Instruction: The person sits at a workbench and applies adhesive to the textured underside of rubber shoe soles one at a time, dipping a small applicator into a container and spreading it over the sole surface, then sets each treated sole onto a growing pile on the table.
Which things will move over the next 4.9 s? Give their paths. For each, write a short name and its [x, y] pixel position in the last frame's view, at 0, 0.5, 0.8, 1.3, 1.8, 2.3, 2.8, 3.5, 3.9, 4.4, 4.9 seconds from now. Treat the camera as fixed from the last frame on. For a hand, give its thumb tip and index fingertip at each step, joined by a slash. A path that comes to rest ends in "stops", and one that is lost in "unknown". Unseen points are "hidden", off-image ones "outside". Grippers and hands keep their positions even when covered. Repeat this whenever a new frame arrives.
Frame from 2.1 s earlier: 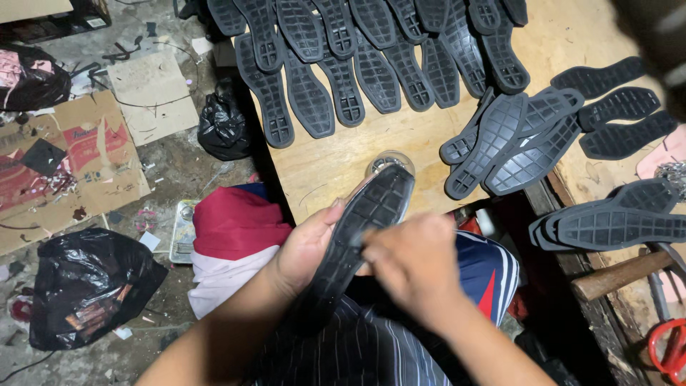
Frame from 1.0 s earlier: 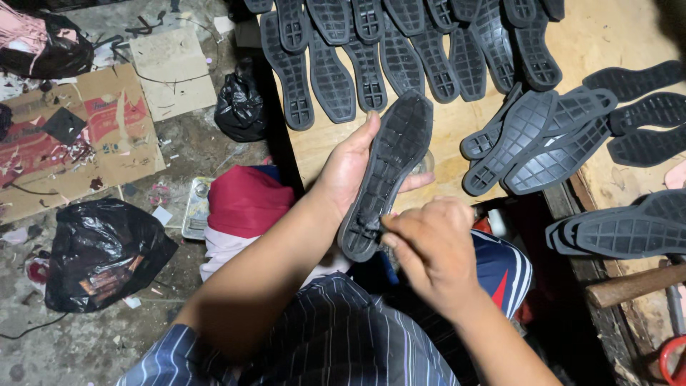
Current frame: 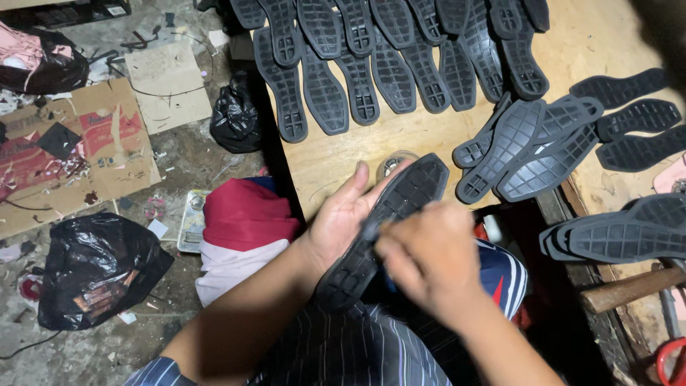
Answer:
black rubber shoe sole: [379, 231] [374, 245] [370, 250] [359, 250] [356, 253] [348, 249] [351, 243] [361, 253] [366, 238] [375, 228] [385, 204]
small glue applicator brush: [377, 234] [394, 220] [395, 218] [425, 206] [428, 199] [429, 211] [411, 228] [430, 219] [419, 224] [407, 236] [396, 239]
left hand: [359, 167]/[414, 170] [359, 181]/[415, 182] [358, 184]/[414, 185] [367, 223]/[397, 193] [350, 235]/[393, 194] [334, 226]/[377, 187] [335, 220]/[380, 179] [334, 250]/[372, 240] [342, 248]/[375, 214] [351, 231]/[385, 203] [363, 194]/[398, 168]
right hand: [382, 242]/[386, 225] [398, 238]/[406, 224] [397, 228]/[406, 217] [428, 208]/[438, 200] [435, 210]/[439, 199] [431, 225]/[434, 215] [423, 232]/[427, 220] [448, 226]/[436, 213] [420, 241]/[417, 224] [409, 250]/[411, 230] [400, 257]/[401, 239]

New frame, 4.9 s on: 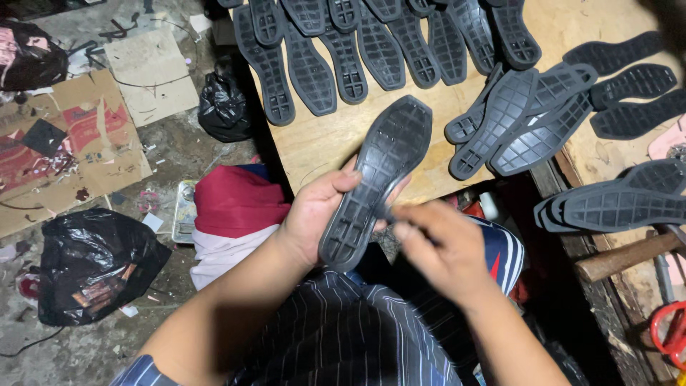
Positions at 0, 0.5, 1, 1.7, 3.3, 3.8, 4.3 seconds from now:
black rubber shoe sole: [376, 182] [370, 151] [382, 174] [359, 177] [600, 24] stops
small glue applicator brush: [389, 217] [364, 260] [357, 255] [482, 224] [433, 234] [451, 218] [446, 219]
left hand: [354, 173]/[389, 146] [354, 145]/[387, 114] [370, 167]/[392, 131] [358, 200]/[377, 145] [577, 20]/[566, 18] outside unknown
right hand: [394, 235]/[394, 217] [374, 276]/[374, 255] [367, 269]/[368, 246] [492, 235]/[483, 222] [434, 242]/[435, 228] [453, 230]/[451, 215] [447, 229]/[446, 215]

